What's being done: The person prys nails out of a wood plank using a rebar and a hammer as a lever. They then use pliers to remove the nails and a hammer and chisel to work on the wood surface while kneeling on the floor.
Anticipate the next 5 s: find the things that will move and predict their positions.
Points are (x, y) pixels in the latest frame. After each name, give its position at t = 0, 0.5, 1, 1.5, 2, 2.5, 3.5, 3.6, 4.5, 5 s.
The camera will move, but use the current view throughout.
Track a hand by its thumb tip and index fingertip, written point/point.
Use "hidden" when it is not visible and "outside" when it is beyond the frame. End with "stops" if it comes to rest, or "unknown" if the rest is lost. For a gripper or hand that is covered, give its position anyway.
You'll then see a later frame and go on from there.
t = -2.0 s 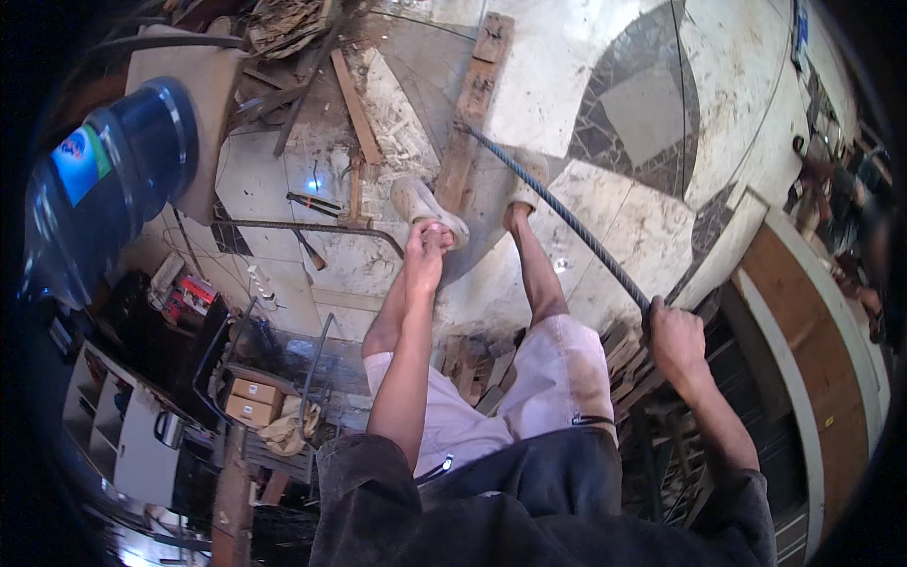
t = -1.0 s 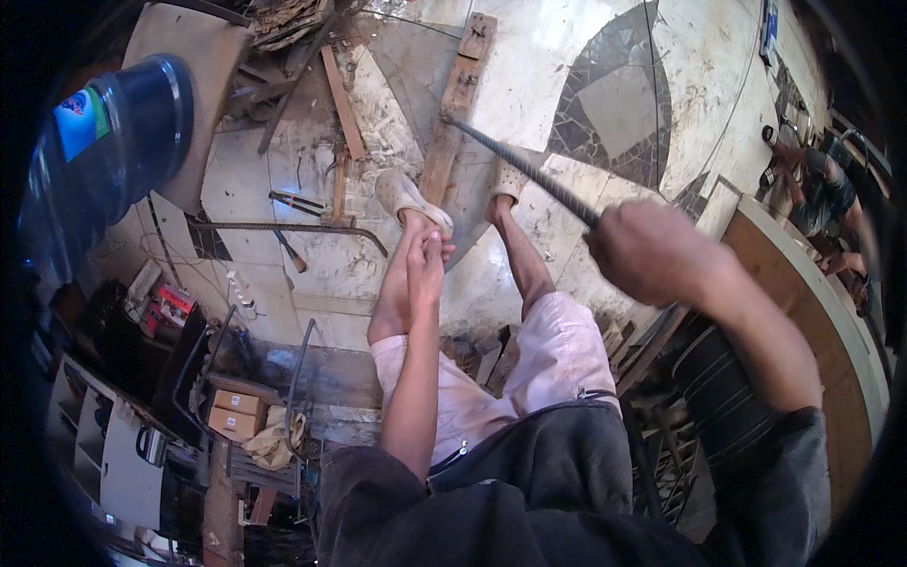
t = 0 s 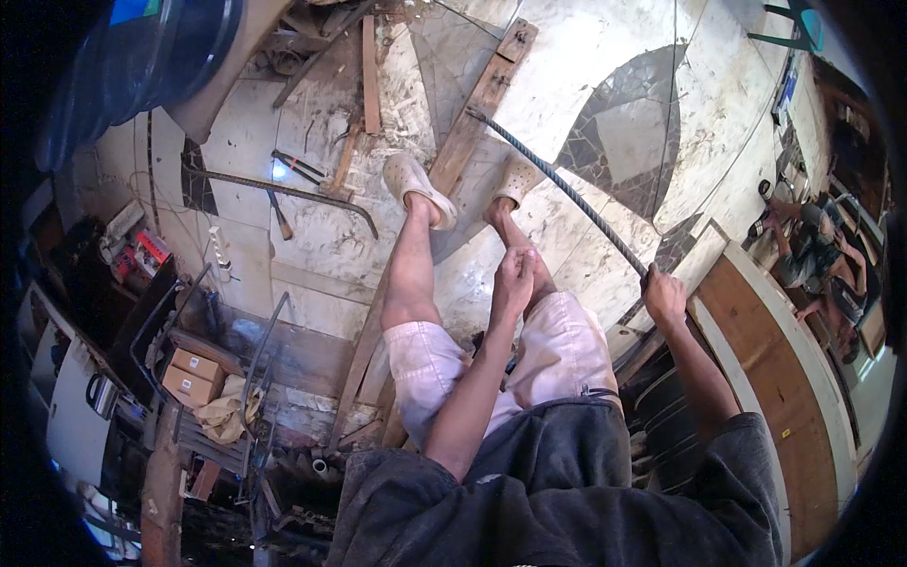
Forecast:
straight rebar pry bar with claw tip: (571, 190) (574, 198) (564, 192) (572, 190) (564, 245) (449, 265) (394, 189) (392, 196) (365, 194) (365, 194)
black pincer pliers with orange bands: (300, 167) (300, 167) (300, 167) (300, 167) (300, 167) (300, 167) (298, 169) (297, 168) (395, 165) (414, 191)
left hand: (531, 250)/(531, 249) (480, 238)/(483, 241) (465, 237)/(468, 238) (522, 283)/(524, 274) (503, 334)/(511, 320) (440, 437)/(427, 403) (332, 300)/(338, 298) (333, 295)/(338, 292) (351, 224)/(333, 215) (414, 168)/(422, 165)
right hand: (655, 278)/(656, 277) (657, 276)/(658, 279) (648, 273)/(650, 274) (598, 247)/(594, 240) (561, 319)/(558, 313) (423, 320)/(422, 318) (307, 175)/(296, 149) (312, 171)/(301, 145) (393, 148)/(403, 139) (397, 175)/(400, 167)

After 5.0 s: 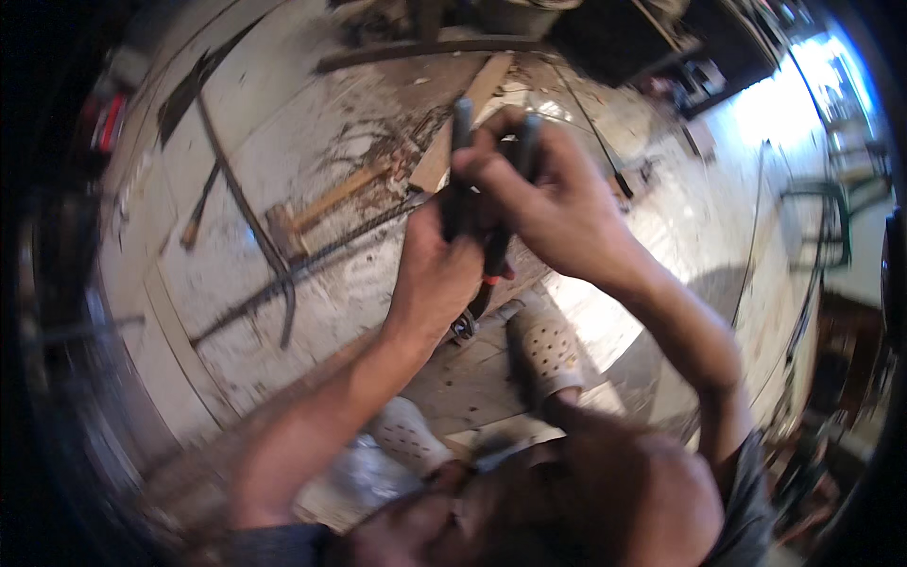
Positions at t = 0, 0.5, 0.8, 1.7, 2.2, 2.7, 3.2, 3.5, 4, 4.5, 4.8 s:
black pincer pliers with orange bands: (482, 234) (544, 201) (553, 192) (558, 195) (560, 176) (516, 169) (543, 222) (496, 264) (547, 151) (567, 169) (553, 173)
left hand: (498, 200)/(504, 217) (554, 135)/(539, 174) (557, 145)/(547, 185) (577, 143)/(570, 172) (598, 183)/(571, 160) (501, 220)/(512, 191) (476, 225)/(470, 213) (462, 269)/(443, 260) (555, 232)/(531, 185) (597, 207)/(553, 161) (584, 206)/(538, 161)
right hand: (475, 156)/(477, 164) (610, 132)/(577, 136) (594, 140)/(571, 143) (596, 138)/(576, 124) (576, 111)/(550, 121) (485, 158)/(487, 169) (468, 170)/(465, 180) (401, 311)/(405, 295) (537, 155)/(539, 108) (578, 154)/(560, 74) (565, 158)/(540, 86)

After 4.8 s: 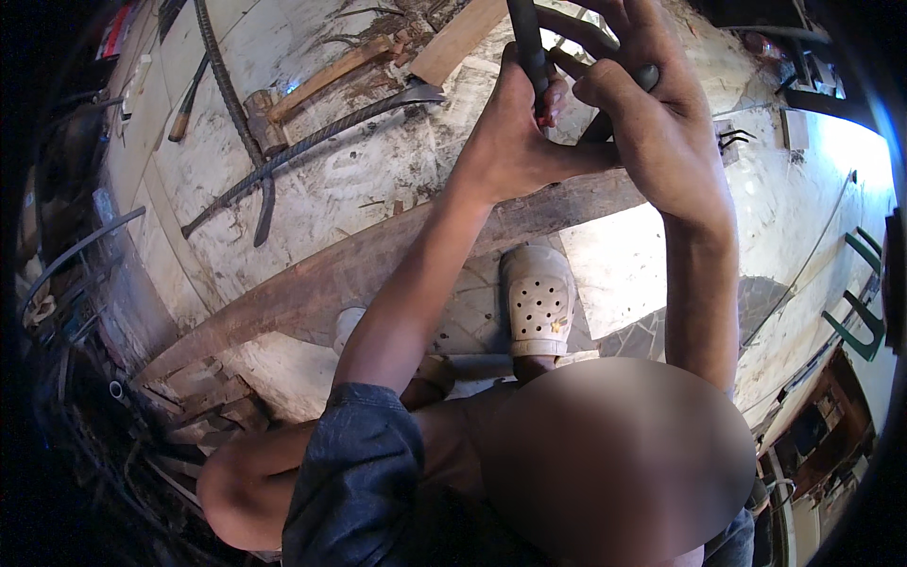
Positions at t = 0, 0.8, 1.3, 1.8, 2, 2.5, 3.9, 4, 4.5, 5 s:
black pincer pliers with orange bands: (570, 99) (561, 84) (538, 95) (555, 94) (569, 99) (594, 102) (677, 167) (675, 157) (664, 151) (669, 152)
left hand: (621, 157)/(568, 69) (605, 146)/(565, 62) (603, 144)/(549, 75) (612, 145)/(565, 55) (618, 134)/(589, 56) (641, 115)/(602, 64) (712, 69)/(690, 124) (720, 40)/(700, 103) (673, 21)/(701, 87) (674, 34)/(696, 74)
right hand: (597, 79)/outside (563, 41)/outside (534, 59)/outside (555, 53)/outside (539, 39)/outside (560, 2)/(563, 17) (814, 101)/(769, 44) (819, 92)/(771, 20) (785, 81)/(743, 24) (777, 75)/(736, 22)

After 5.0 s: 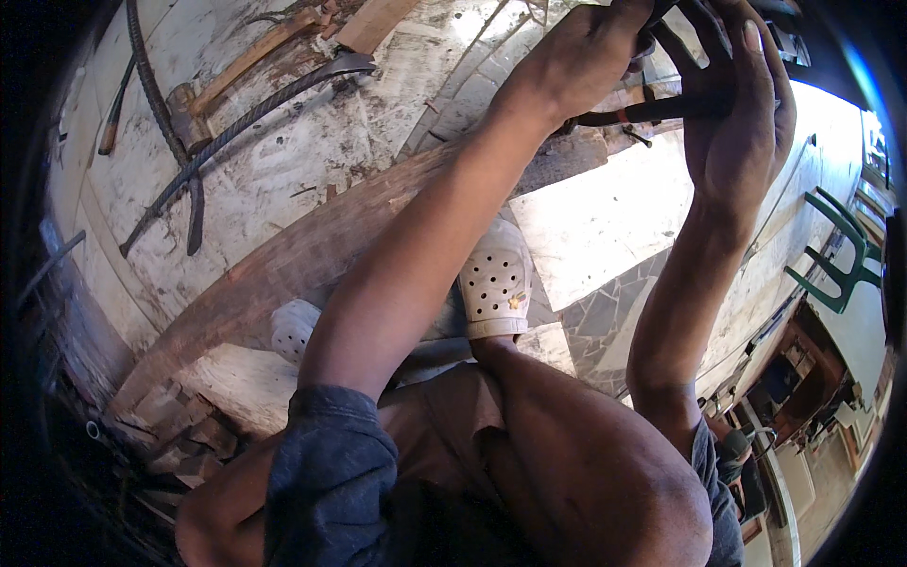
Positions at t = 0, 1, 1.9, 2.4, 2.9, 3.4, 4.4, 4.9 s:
black pincer pliers with orange bands: (638, 103) (661, 88) (655, 78) (587, 3) (592, 68) (558, 38) (647, 153) (684, 228)
left hand: outside/(663, 25) (688, 89)/(661, 38) (641, 89)/(628, 45) (637, 91)/(630, 44) (590, 77)/(600, 43) (590, 59)/(598, 24) (705, 82)/(699, 63) (658, 246)/(653, 178)
right hand: (764, 25)/outside outside outside outside outside outside (805, 100)/(785, 102) (779, 173)/(748, 183)

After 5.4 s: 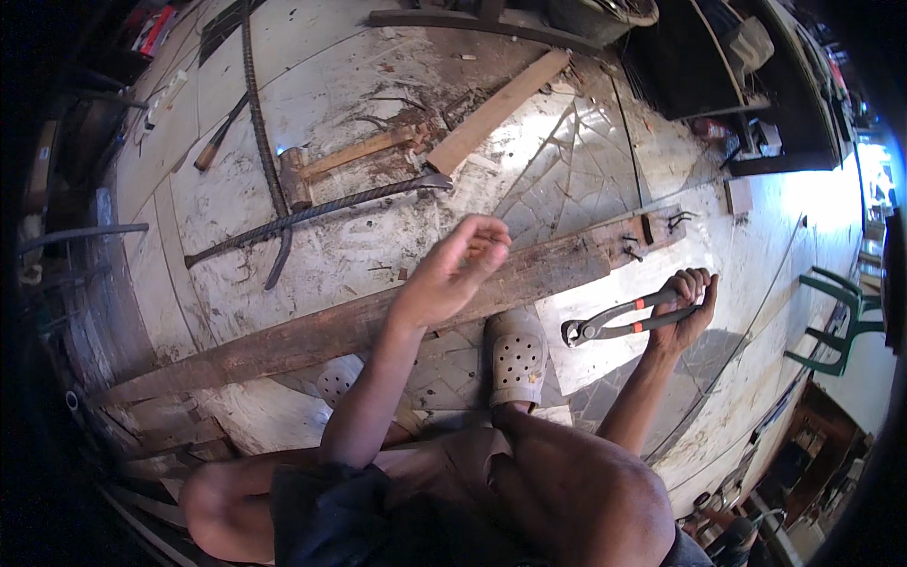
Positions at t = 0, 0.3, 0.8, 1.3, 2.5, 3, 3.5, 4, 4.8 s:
black pincer pliers with orange bands: (631, 316) (570, 311) (407, 266) (375, 235) stops
wooden-handled sledge hammer: (337, 160) (337, 160) (337, 160) (337, 160) (337, 160) (328, 167) (347, 167) (327, 167) (345, 141)
left hand: (510, 251)/(511, 236) (564, 341)/(552, 282) (399, 290)/(398, 241) (227, 274)/(215, 217) (314, 350)/(293, 337) (265, 311)/(256, 306) (263, 313)/(252, 307) (246, 318)/(244, 318) (264, 308)/(260, 311)
right hand: (718, 276)/(707, 289) (666, 270)/(634, 265) (603, 277)/(588, 258) (561, 248)/(546, 239) (444, 288)/(458, 297) (318, 171)/(321, 154) (349, 176)/(353, 157) (338, 156)/(342, 151) (305, 226)/(302, 203)

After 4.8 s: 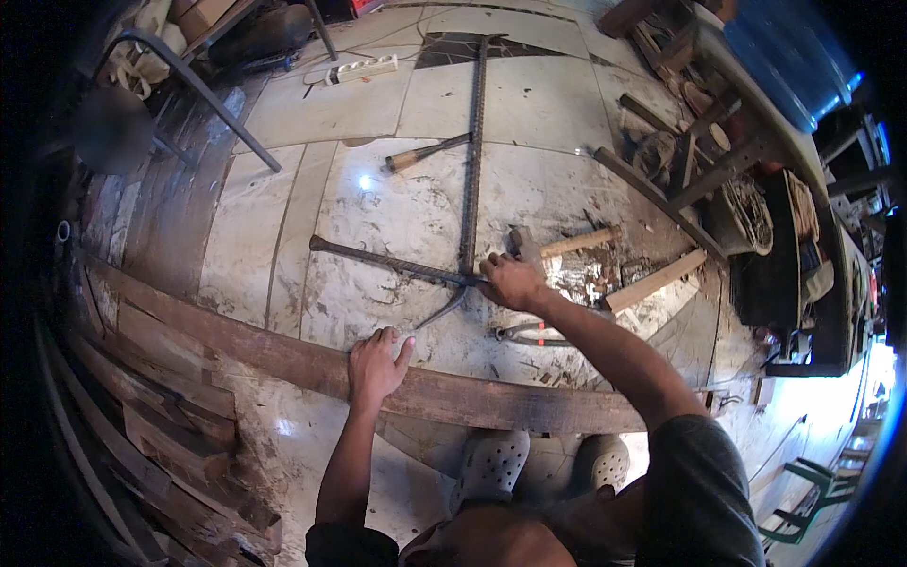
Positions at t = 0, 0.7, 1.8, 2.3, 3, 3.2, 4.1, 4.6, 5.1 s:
wooden-handled sledge hammer: (558, 247) (558, 249) (540, 251) (579, 270) (680, 483) (645, 499) (637, 500) stops
wooden-handled chisel: (425, 152) (425, 152) (416, 194) (407, 208) (755, 296) (782, 329) (709, 388) stops
left hand: (409, 342)/(392, 340) (420, 341)/(406, 337) (409, 211)/(388, 209) (410, 183)/(367, 170) (789, 272)/(770, 237) (775, 354)/(784, 321) (746, 395)/(739, 367) stops
right hand: (484, 293)/(486, 270) (575, 269)/(574, 235) (551, 264)/(550, 240) (558, 274)/(554, 267) (673, 509)/(672, 513) (635, 522)/(636, 526) (636, 506)/(629, 514) stops

